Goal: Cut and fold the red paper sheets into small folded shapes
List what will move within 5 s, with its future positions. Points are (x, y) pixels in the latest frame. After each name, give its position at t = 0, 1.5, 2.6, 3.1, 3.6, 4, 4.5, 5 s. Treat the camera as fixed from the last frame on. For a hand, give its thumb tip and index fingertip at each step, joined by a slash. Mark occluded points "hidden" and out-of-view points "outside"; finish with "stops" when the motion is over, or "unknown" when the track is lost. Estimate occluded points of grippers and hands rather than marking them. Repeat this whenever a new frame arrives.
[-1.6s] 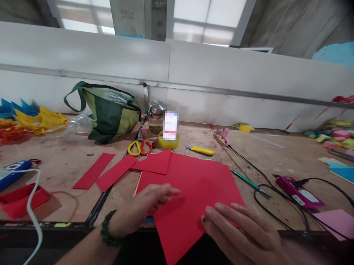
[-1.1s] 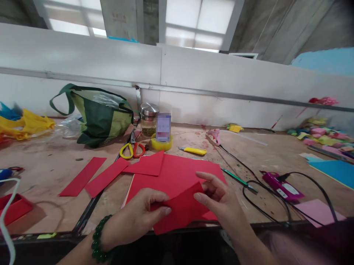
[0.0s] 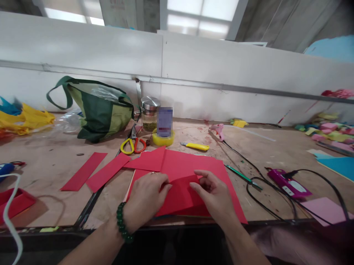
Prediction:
small red paper square: (178, 196) (175, 192) (177, 191) (176, 194) (171, 196) (176, 193) (173, 197) (177, 210)
left hand: (169, 185)/(169, 186) (170, 245)/(184, 198) (165, 233)/(184, 199) (172, 237)/(175, 204) (151, 234)/(165, 206) (147, 236)/(163, 208) (147, 230)/(157, 200) (154, 211)/(172, 201)
right hand: (191, 181)/(193, 173) (191, 183)/(193, 169) (212, 193)/(208, 177) (200, 208)/(185, 202) (175, 200)/(182, 192) (206, 193)/(208, 191) (177, 189)/(178, 185) (203, 210)/(190, 210)

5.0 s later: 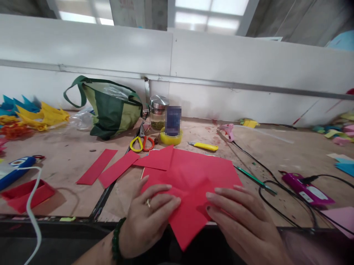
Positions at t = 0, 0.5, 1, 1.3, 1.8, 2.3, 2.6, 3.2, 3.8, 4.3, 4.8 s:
small red paper square: (189, 210) (191, 202) (194, 193) (194, 189) (194, 189) (194, 189) (193, 189) (191, 194) (183, 189) (186, 197) (190, 196)
left hand: (166, 209)/(185, 200) (163, 208)/(183, 203) (175, 192)/(167, 163) (175, 188)/(165, 161) (200, 232)/(197, 200) (177, 218)/(178, 199) (180, 200)/(176, 179) (175, 197)/(178, 171) (166, 182)/(168, 166) (179, 221)/(179, 186) (166, 208)/(180, 188)
right hand: (215, 211)/(203, 210) (220, 215)/(205, 206) (209, 198)/(208, 181) (211, 193)/(218, 174) (209, 198)/(201, 193) (234, 210)/(214, 202) (208, 194)/(204, 178) (199, 186)/(192, 176) (213, 202)/(205, 207) (211, 209)/(194, 200) (214, 210)/(197, 203)

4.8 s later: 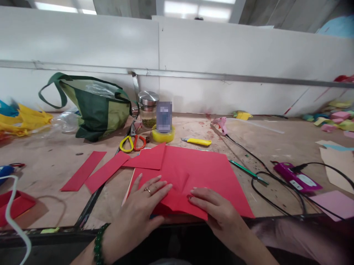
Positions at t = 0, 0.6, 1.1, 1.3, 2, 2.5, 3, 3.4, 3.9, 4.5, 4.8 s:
small red paper square: (181, 194) (185, 189) (183, 190) (184, 189) (191, 207) (188, 199) (184, 186) (177, 193) (175, 188) (172, 179) (173, 177)
left hand: (157, 209)/(171, 187) (166, 189)/(169, 167) (166, 213)/(170, 197) (174, 200)/(169, 178) (177, 185)/(182, 186) (183, 201)/(187, 194) (159, 181)/(174, 175) (148, 198)/(166, 198) (162, 207)/(168, 187) (158, 215)/(165, 195) (156, 212)/(165, 195)
right hand: (206, 207)/(189, 201) (209, 195)/(208, 176) (221, 209)/(202, 204) (208, 199)/(204, 182) (200, 191)/(200, 173) (198, 194)/(197, 174) (200, 195)/(205, 166) (205, 194)/(188, 188) (198, 195)/(184, 185) (182, 194)/(183, 199) (181, 187)/(184, 193)

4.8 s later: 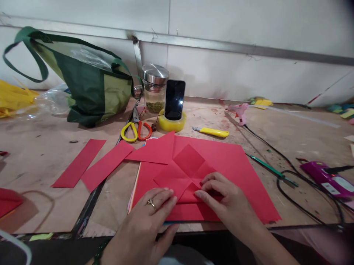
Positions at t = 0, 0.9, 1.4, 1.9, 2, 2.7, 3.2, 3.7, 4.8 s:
small red paper square: (188, 177) (187, 176) (187, 176) (187, 176) (187, 176) (186, 177) (189, 176) (193, 182) (197, 181)
left hand: (170, 219)/(180, 199) (168, 214)/(182, 198) (167, 215)/(181, 197) (188, 223)/(185, 198) (196, 227)/(188, 197) (220, 264)/(200, 193) outside/(193, 200) (194, 246)/(189, 198) (199, 246)/(193, 203)
right hand: (199, 189)/(201, 196) (198, 187)/(201, 193) (198, 186)/(201, 193) (199, 188)/(200, 181) (199, 188)/(200, 180) (217, 194)/(219, 170) (217, 195)/(210, 177) (246, 194)/(219, 175) (210, 190)/(212, 194)

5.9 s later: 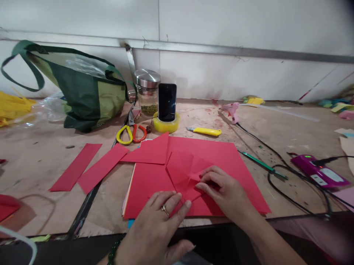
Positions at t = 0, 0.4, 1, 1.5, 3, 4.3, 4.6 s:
small red paper square: (187, 178) (187, 178) (187, 178) (191, 178) (194, 182) (184, 182) (184, 182)
left hand: (190, 240)/(191, 203) (185, 231)/(191, 203) (193, 234)/(193, 202) (195, 238)/(194, 203) (185, 196)/(189, 184) (178, 218)/(186, 200) (179, 217)/(189, 202)
right hand: (198, 182)/(200, 186) (198, 182)/(201, 186) (196, 188)/(197, 167) (223, 182)/(215, 163) (211, 214)/(194, 195) (196, 183)/(201, 189) (196, 184)/(201, 189)

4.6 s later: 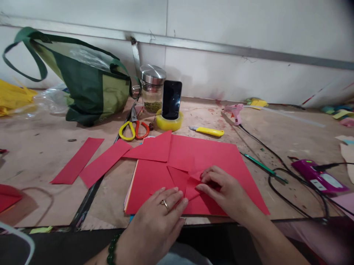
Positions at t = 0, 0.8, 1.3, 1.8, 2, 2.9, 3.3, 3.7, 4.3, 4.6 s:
small red paper square: (186, 180) (188, 180) (189, 179) (192, 177) (201, 180) (184, 179) (182, 177) stops
left hand: (181, 215)/(191, 201) (184, 214)/(192, 200) (188, 219)/(193, 202) (191, 195)/(195, 189) (182, 186)/(186, 188) (176, 211)/(181, 187) (172, 210)/(180, 196) (175, 208)/(182, 193) stops
right hand: (199, 183)/(203, 189) (199, 184)/(200, 169) (215, 179)/(213, 163) (232, 181)/(215, 160) (230, 183)/(211, 173) (197, 190)/(194, 193) (191, 180)/(197, 186) stops

